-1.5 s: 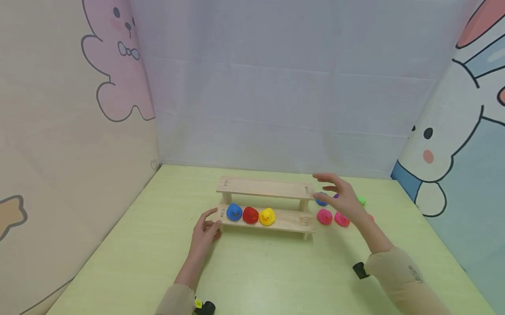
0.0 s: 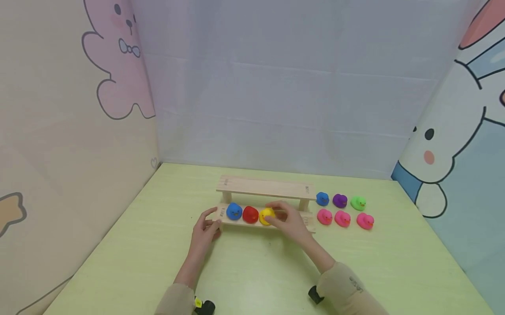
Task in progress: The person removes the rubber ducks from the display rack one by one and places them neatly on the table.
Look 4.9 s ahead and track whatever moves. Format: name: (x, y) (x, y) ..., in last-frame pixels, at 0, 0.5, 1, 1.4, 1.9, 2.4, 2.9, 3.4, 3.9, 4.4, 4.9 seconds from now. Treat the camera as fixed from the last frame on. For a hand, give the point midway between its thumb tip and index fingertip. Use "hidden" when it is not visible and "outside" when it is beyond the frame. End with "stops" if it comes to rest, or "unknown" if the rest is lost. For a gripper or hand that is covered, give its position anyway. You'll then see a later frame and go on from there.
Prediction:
yellow rubber duck: (267, 216) (267, 217) (268, 217) (269, 217) (269, 218) (271, 217) (277, 220) (288, 221) (300, 222) (318, 220) (327, 224)
right hand: (264, 212) (264, 213) (264, 215) (264, 215) (265, 216) (267, 216) (274, 218) (285, 220) (298, 220) (317, 217) (325, 222)

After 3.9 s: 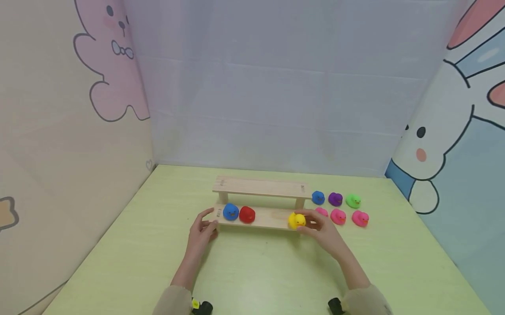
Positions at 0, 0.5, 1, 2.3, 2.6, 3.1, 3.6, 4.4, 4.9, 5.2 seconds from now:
yellow rubber duck: (297, 221) (314, 219) (323, 223) (324, 237) stops
right hand: (294, 219) (313, 216) (322, 220) (322, 234) stops

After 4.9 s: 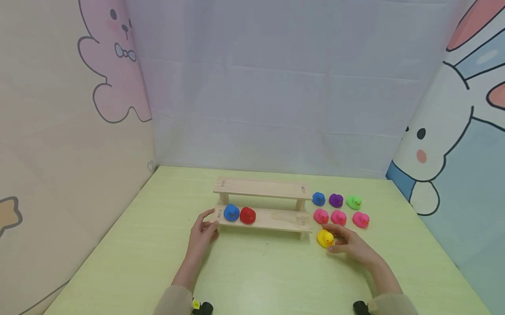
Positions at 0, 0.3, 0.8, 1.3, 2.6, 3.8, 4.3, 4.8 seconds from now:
right hand: (323, 236) (323, 235) (324, 223) (317, 208) (252, 208) (245, 215) stops

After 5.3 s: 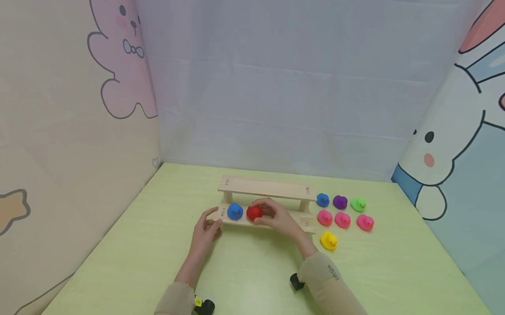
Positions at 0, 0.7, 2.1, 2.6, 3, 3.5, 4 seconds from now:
red rubber duck: (254, 214) (256, 215) (346, 229) (350, 240) (350, 244) stops
right hand: (251, 214) (254, 216) (345, 226) (347, 236) (347, 242) stops

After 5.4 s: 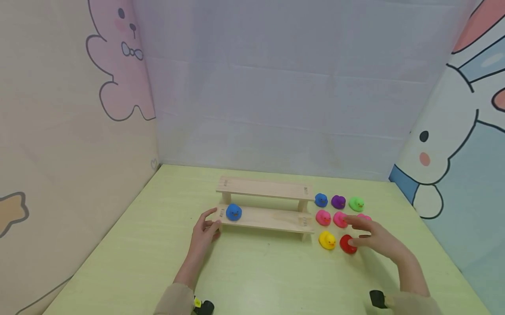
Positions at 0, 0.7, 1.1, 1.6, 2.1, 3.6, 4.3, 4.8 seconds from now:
blue rubber duck: (234, 213) (234, 213) (234, 213) (234, 213) (234, 213) (235, 213) (246, 216) (260, 220)
right hand: (344, 230) (317, 210) (293, 205) (261, 206) (239, 206) (232, 211) (242, 215) (257, 219)

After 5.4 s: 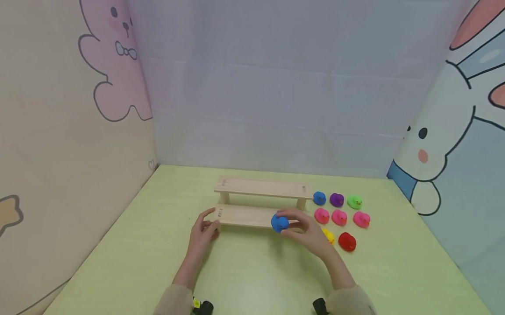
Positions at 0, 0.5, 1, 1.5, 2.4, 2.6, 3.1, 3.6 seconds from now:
blue rubber duck: (279, 223) (297, 224) (314, 224) (333, 224) (362, 229) (365, 231) (367, 238) (370, 243)
right hand: (278, 224) (296, 223) (313, 223) (331, 222) (361, 226) (364, 229) (364, 237) (368, 240)

